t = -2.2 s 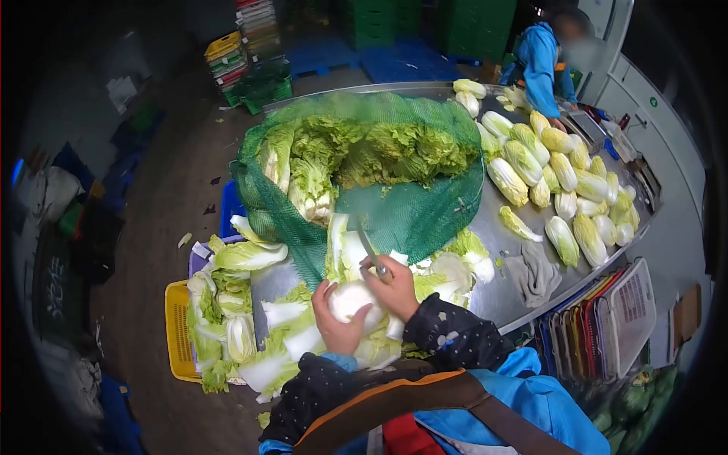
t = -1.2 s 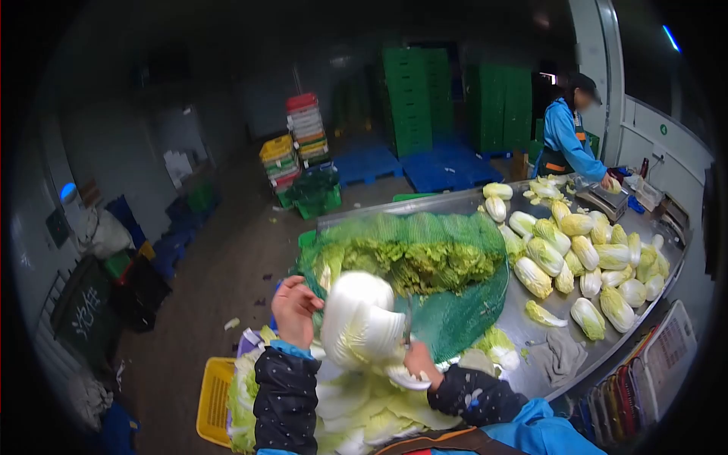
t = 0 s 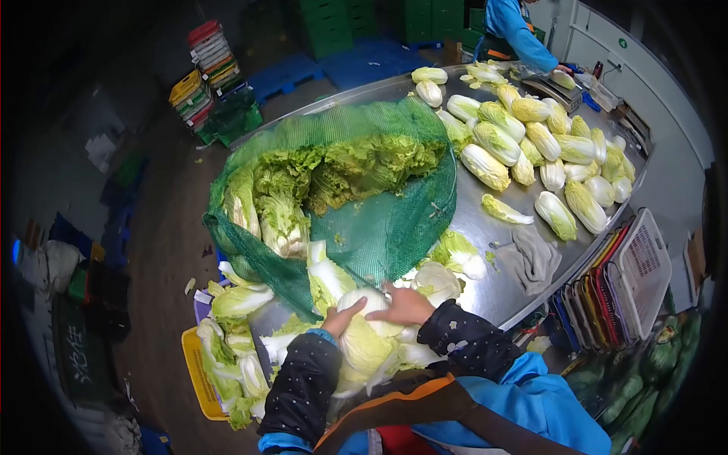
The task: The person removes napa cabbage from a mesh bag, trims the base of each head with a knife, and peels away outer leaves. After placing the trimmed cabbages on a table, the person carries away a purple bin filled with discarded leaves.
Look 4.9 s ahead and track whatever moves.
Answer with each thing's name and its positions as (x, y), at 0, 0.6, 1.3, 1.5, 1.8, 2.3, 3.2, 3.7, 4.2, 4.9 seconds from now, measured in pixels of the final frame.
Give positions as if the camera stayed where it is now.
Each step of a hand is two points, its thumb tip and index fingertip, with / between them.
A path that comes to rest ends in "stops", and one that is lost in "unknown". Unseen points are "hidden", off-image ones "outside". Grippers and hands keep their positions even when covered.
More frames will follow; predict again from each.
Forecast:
curved knife with wooden handle: (381, 290) (377, 327) (370, 379) (354, 390) (356, 390) (411, 327) (401, 307) (396, 297) (366, 306) (364, 310)
pale yellow napa cabbage: (366, 328) (375, 322) (338, 385) (344, 385) (352, 387) (352, 397) (374, 343) (358, 338) (348, 329) (323, 330)
left hand: (362, 301)/(359, 308) (355, 297)/(360, 298) (341, 407)/(324, 356) (346, 406)/(324, 359) (354, 409)/(329, 369) (355, 427)/(329, 377) (335, 336)/(327, 319) (343, 333)/(346, 316) (353, 344)/(327, 304) (324, 349)/(299, 311)
right hand: (377, 314)/(389, 286) (380, 341)/(368, 316) (399, 367)/(390, 361) (392, 379)/(393, 374) (400, 382)/(403, 380) (402, 354)/(394, 347) (385, 310)/(386, 297) (371, 328)/(378, 294) (368, 339)/(358, 306) (358, 327)/(366, 306)

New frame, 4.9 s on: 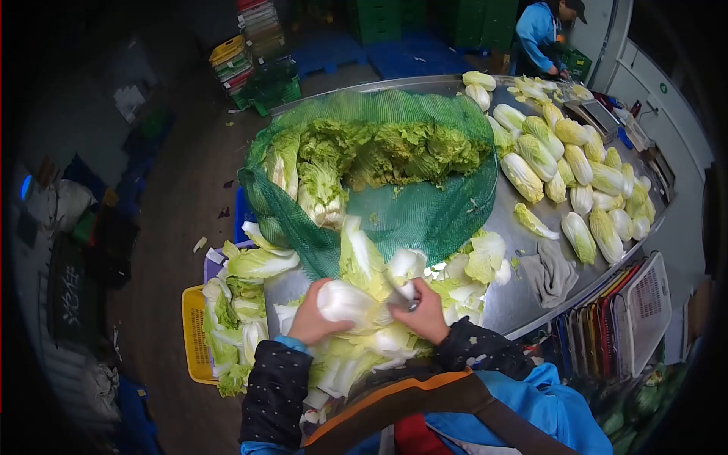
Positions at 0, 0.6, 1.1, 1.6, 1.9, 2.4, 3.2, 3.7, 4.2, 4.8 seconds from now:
curved knife with wooden handle: (398, 290) (447, 265) (432, 293) (523, 255) (429, 248) (424, 292) (476, 251) (443, 247) (498, 258) (504, 260)
pale yellow napa cabbage: (350, 305) (348, 290) (399, 320) (422, 294) (412, 310) (398, 319) (404, 262) (415, 270) (459, 263) (479, 267)
left hand: (349, 324)/(328, 282) (346, 333)/(315, 246) (372, 345)/(376, 291) (360, 271)/(411, 268) (384, 289)/(381, 253) (377, 291)/(376, 273) (411, 305)/(379, 268) (367, 300)/(371, 284) (460, 311)/(431, 255) (491, 299)/(469, 264)
right hand: (390, 306)/(399, 286) (420, 312)/(420, 230) (413, 346)/(400, 291) (484, 309)/(452, 228) (426, 310)/(408, 291) (416, 339)/(405, 303) (436, 288)/(438, 259) (430, 304)/(415, 287) (485, 275)/(479, 250) (487, 284)/(479, 263)

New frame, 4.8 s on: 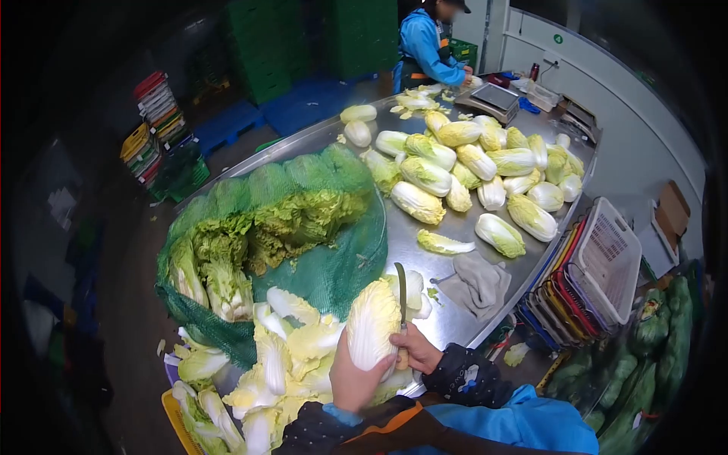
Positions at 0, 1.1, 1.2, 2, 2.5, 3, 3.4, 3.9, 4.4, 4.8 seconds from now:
curved knife with wooden handle: (403, 307) (432, 283) (427, 287) (410, 317) (398, 320) (399, 319) (438, 324) (427, 279) (417, 240) (409, 213)
pale yellow napa cabbage: (373, 326) (384, 325) (383, 331) (386, 369) (380, 367) (372, 371) (407, 301) (467, 144) (416, 131) (416, 131)
left hand: (389, 357)/(358, 330) (360, 355)/(357, 335) (370, 360)/(360, 341) (363, 376)/(352, 358) (346, 360)/(349, 352) (361, 388)/(352, 381) (322, 373)/(319, 371) (346, 374)/(317, 351) unknown
right hand: (388, 339)/(380, 317) (417, 315)/(396, 309) (413, 319)/(392, 313) (393, 373)/(385, 346) (383, 359)/(377, 350) (386, 356)/(377, 353) (444, 288)/(422, 289) (480, 129)/(481, 132) unknown

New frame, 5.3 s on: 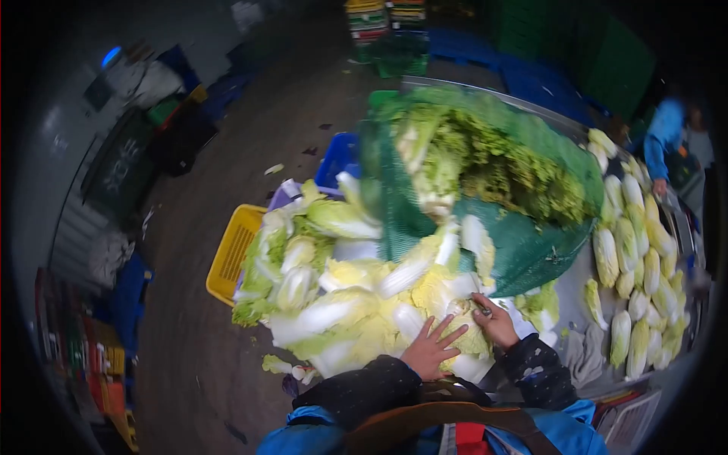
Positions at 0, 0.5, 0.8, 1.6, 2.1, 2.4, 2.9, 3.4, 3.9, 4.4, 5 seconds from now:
curved knife with wooden handle: (480, 300) (326, 241) (307, 237) (260, 222) (487, 233) (475, 183) (503, 223) (530, 266) (553, 311) (499, 326) (491, 320)
leafy green napa cabbage: (439, 182) (439, 182) (439, 182) (439, 182) (439, 182) (439, 176) (448, 185) (496, 241) (458, 314) (473, 325) (478, 318)
heap of loose cabbage leaves: (381, 315) (267, 245) (266, 249) (281, 263) stops
left hand: (445, 376)/(453, 354) (298, 291)/(297, 271) (294, 257)/(274, 248) (304, 256)/(294, 242) (436, 212)/(438, 204) (421, 200)/(405, 200) (446, 197)/(413, 182) (480, 315)/(457, 266) (461, 351)/(484, 307) (455, 358)/(471, 314) (456, 356)/(478, 312)
right hand: (474, 315)/(474, 299) (318, 245)/(321, 235) (302, 238)/(304, 229) (263, 242)/(273, 231) (459, 254)/(461, 248) (461, 197)/(462, 204) (466, 201)/(462, 199) (526, 268)/(537, 246) (534, 320)/(548, 309) (507, 355)/(510, 346) (492, 357)/(498, 347)

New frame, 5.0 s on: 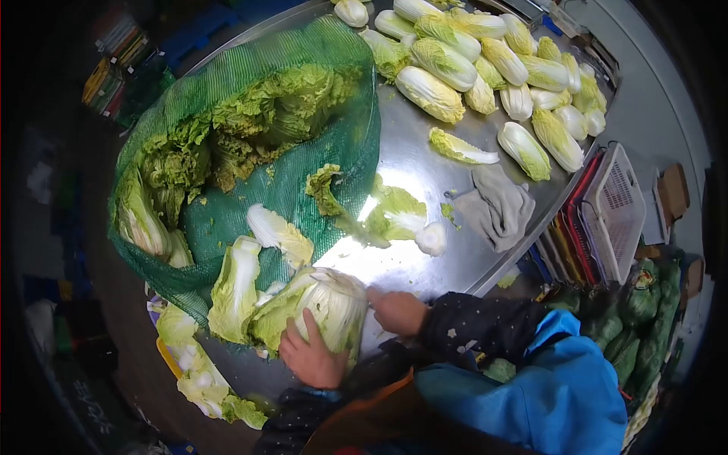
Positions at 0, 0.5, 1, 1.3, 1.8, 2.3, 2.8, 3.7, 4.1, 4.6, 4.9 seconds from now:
curved knife with wooden handle: (344, 286) (376, 301) (365, 264) (307, 260) (319, 286) (278, 279) (281, 298) (288, 330) (297, 324) (351, 233) (324, 249)
leafy green napa cabbage: (315, 314) (319, 324) (275, 298) (285, 317) (301, 358) (300, 330) (298, 353) (278, 350) (289, 356) (271, 364) (188, 430)
left hand: (342, 349)/(307, 311) (336, 342)/(311, 313) (291, 313)/(258, 274) (302, 345)/(262, 326) (325, 363)/(267, 339) (300, 342)/(293, 331) (275, 355)/(267, 332) (311, 351)/(254, 339) (297, 362)/(257, 338) (272, 373)/(238, 346) (228, 431)/(170, 431)
right hand: (380, 314)/(376, 301) (393, 308)/(388, 299) (392, 286)/(393, 279) (321, 300)/(324, 299) (328, 353)/(321, 319) (278, 317)/(294, 302) (292, 308)/(296, 283) (313, 351)/(298, 326) (312, 355)/(298, 323) (342, 291)/(353, 274) (317, 329)/(306, 295)

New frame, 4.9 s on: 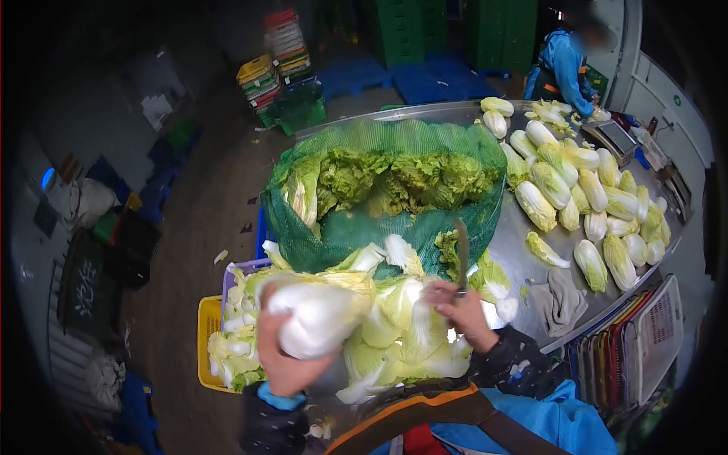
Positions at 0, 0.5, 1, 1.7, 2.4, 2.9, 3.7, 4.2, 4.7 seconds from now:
curved knife with wooden handle: (462, 259) (390, 293) (404, 292) (419, 282) (427, 301) (427, 275) (425, 279) (468, 306) (433, 298)
leafy green napa cabbage: (320, 315) (381, 343) (393, 342) (407, 336) (391, 304) (411, 322) (409, 322) (347, 307) (409, 302)
left hand: (337, 342)/(297, 310) (382, 323)/(370, 289) (321, 280)/(303, 267) (366, 339)/(373, 333) (408, 338)/(361, 314) (358, 331)/(368, 332) (372, 337)/(370, 328) (328, 321)/(359, 310) (376, 327)/(363, 315)
right hand: (434, 308)/(433, 289) (401, 327)/(383, 322) (424, 341)/(395, 320) (424, 345)/(400, 327) (409, 336)/(407, 318) (430, 334)/(410, 325) (427, 319)/(412, 320) (422, 359)/(426, 324) (416, 318)/(407, 314)

